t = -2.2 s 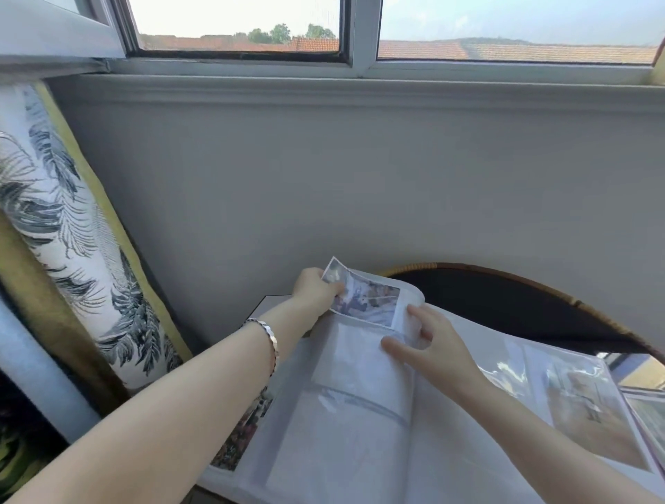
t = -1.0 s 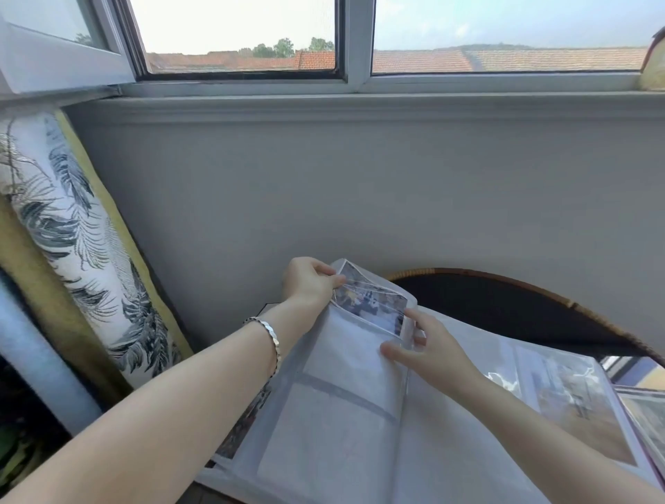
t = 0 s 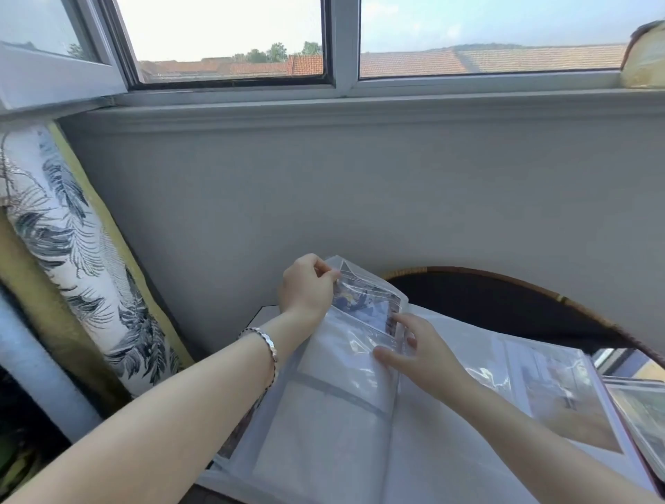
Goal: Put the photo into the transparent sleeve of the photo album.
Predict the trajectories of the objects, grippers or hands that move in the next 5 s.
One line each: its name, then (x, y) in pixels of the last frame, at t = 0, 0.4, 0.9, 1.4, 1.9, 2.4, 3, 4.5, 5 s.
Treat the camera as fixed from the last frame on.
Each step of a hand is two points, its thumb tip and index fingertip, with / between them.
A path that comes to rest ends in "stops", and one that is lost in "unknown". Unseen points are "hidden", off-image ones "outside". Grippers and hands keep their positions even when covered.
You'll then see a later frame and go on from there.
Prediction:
large photo album with clear sleeves: (405, 405) (406, 405) (407, 408) (399, 417) (408, 433) stops
photo of people in yellow and blue: (366, 299) (371, 293) (376, 297) (370, 307) (363, 313) stops
greenish photo of a seated woman: (643, 422) (643, 422) (643, 422) (643, 422) (643, 422) outside (496, 419) (489, 501) (512, 491)
left hand: (335, 268)/(332, 275) (342, 259)/(339, 266) (347, 253)/(347, 261) (376, 318)/(379, 310) (400, 346)/(401, 322) (510, 388)/(525, 389) (493, 410)/(494, 387) (483, 465)/(488, 461) (493, 459)/(496, 455)
right hand: (371, 346)/(386, 311) (376, 342)/(388, 308) (379, 344)/(388, 308) (384, 344)/(387, 318) (609, 427)/(602, 398) outside (562, 492)/(575, 454) outside outside

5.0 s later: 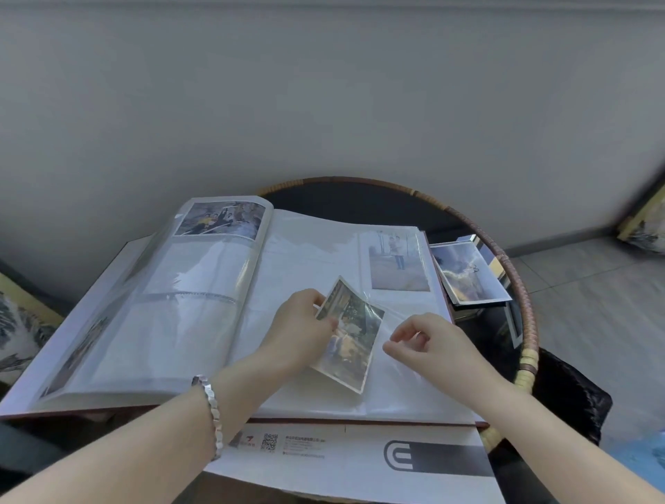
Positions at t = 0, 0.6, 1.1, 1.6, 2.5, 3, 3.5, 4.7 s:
greenish photo of a seated woman: (348, 335) (370, 351) (405, 361) (408, 359) (408, 343) stops
photo of a couple in a brown field: (469, 272) (469, 272) (469, 272) (469, 272) (465, 268) (465, 249) (313, 278) (76, 270)
left hand: (333, 315)/(335, 312) (344, 320)/(340, 349) (389, 352)/(360, 356) (377, 332)/(363, 319) (380, 351)/(375, 353) (374, 333)/(365, 326) (275, 272)/(271, 261) (62, 275)/(58, 281)
right hand: (380, 340)/(389, 341) (392, 365)/(393, 359) (412, 349)/(406, 330) (412, 346)/(405, 327) (490, 314)/(473, 300) (493, 259)/(479, 257) (371, 272)/(368, 237) (195, 275)/(200, 248)

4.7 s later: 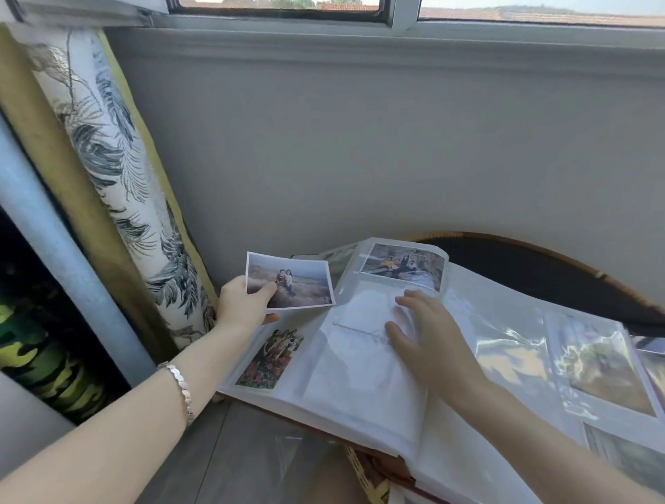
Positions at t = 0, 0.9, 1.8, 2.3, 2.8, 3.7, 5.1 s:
large photo album with clear sleeves: (431, 369) (431, 369) (437, 366) (437, 368) (439, 367) (450, 372) (449, 365)
photo of a couple in a brown field: (290, 282) (365, 299) (371, 290) (376, 303) (385, 302) (416, 298) (412, 302)
left hand: (273, 281)/(272, 286) (342, 292)/(340, 296) (329, 265)/(331, 260) (333, 284)/(338, 286) (362, 287)/(342, 285) (400, 267)/(393, 238) (380, 276)/(357, 281)
right hand: (387, 316)/(391, 290) (397, 327)/(409, 292) (383, 344)/(423, 294) (383, 346)/(421, 295) (378, 349)/(426, 291) (396, 244)/(378, 235) (380, 266)/(375, 256)

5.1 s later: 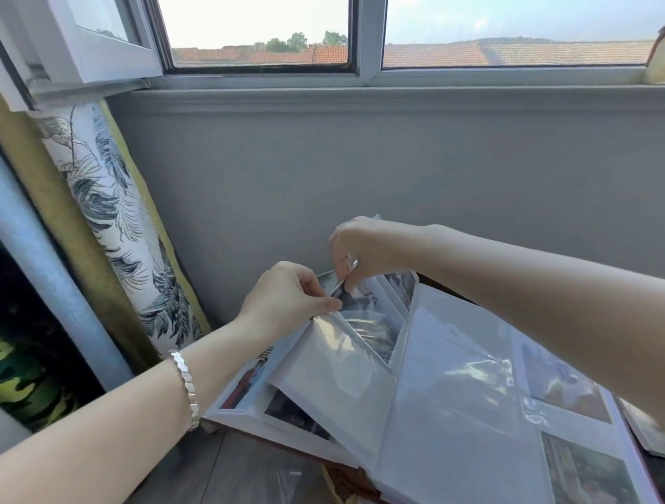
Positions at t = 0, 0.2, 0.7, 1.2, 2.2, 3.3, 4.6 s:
large photo album with clear sleeves: (405, 379) (406, 379) (405, 379) (403, 379) (399, 382) (403, 393) (403, 393)
photo of two people at a gate: (646, 428) (646, 428) (646, 428) (646, 428) hidden outside (204, 345)
left hand: (342, 301)/(321, 306) (346, 302)/(325, 308) (345, 298)/(325, 306) (349, 295)/(331, 303) (320, 322)/(311, 302) (523, 396)/(536, 399) (208, 320)/(202, 310)
right hand: (344, 291)/(339, 283) (344, 290)/(340, 282) (344, 280)/(343, 278) (350, 274)/(352, 281) (408, 329)/(397, 324) outside (310, 369)/(268, 357)

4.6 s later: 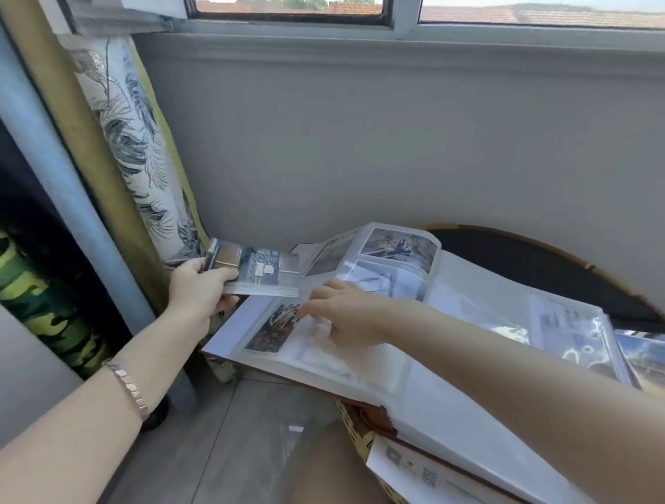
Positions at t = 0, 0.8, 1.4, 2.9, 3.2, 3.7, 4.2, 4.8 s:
photo of two people at a gate: (255, 269) (272, 282) (279, 291) (356, 325) (356, 328) (354, 330) (355, 334) (362, 337)
left hand: (236, 266)/(230, 257) (256, 280)/(253, 272) (264, 289)/(262, 278) (317, 290)/(321, 293) (321, 300)/(313, 294) (318, 308)/(306, 309) (311, 306)/(307, 312) (315, 303)/(308, 308)
right hand: (334, 318)/(293, 305) (317, 295)/(313, 297) (316, 283)/(302, 279) (316, 277)/(310, 275) (315, 277)/(307, 276) (312, 286)/(302, 283) (313, 291)/(309, 295) (320, 284)/(322, 293)

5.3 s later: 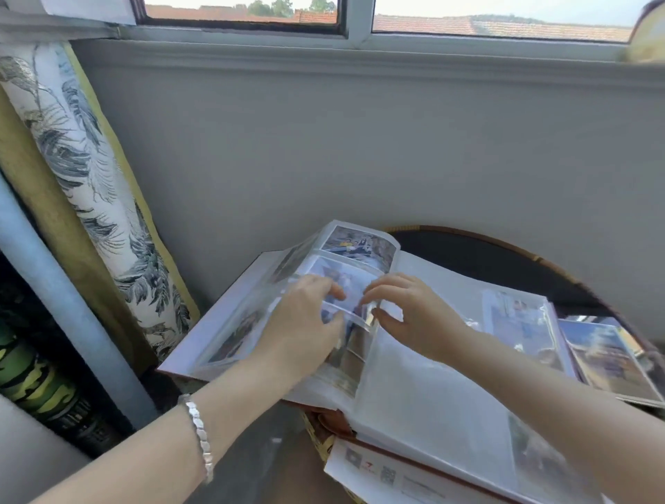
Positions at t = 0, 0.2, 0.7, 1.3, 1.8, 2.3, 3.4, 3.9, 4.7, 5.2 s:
greenish photo of a seated woman: (545, 457) (545, 457) (545, 457) (545, 457) (545, 457) (542, 403) hidden hidden hidden hidden
photo of a group before a building under blue sky: (609, 360) (609, 360) (612, 357) (564, 339) (642, 383) (640, 385) (501, 387) (554, 340) (533, 314) (511, 317)
left hand: (346, 307)/(354, 297) (457, 335)/(470, 337) (488, 363)/(498, 365) (542, 358)/(544, 345) (601, 491)/(579, 386) (555, 438)/(539, 454) (427, 338)/(419, 284) (480, 328)/(448, 287) (443, 314)/(452, 295) (474, 324)/(457, 305)
right hand: (377, 311)/(367, 307) (509, 328)/(495, 317) outside/(646, 423) (577, 386)/(540, 360) (640, 380)/(630, 365) (646, 381)/(639, 364) (495, 364)/(489, 358) (561, 344)/(558, 321) (536, 316)/(535, 302) (511, 320)/(512, 306)

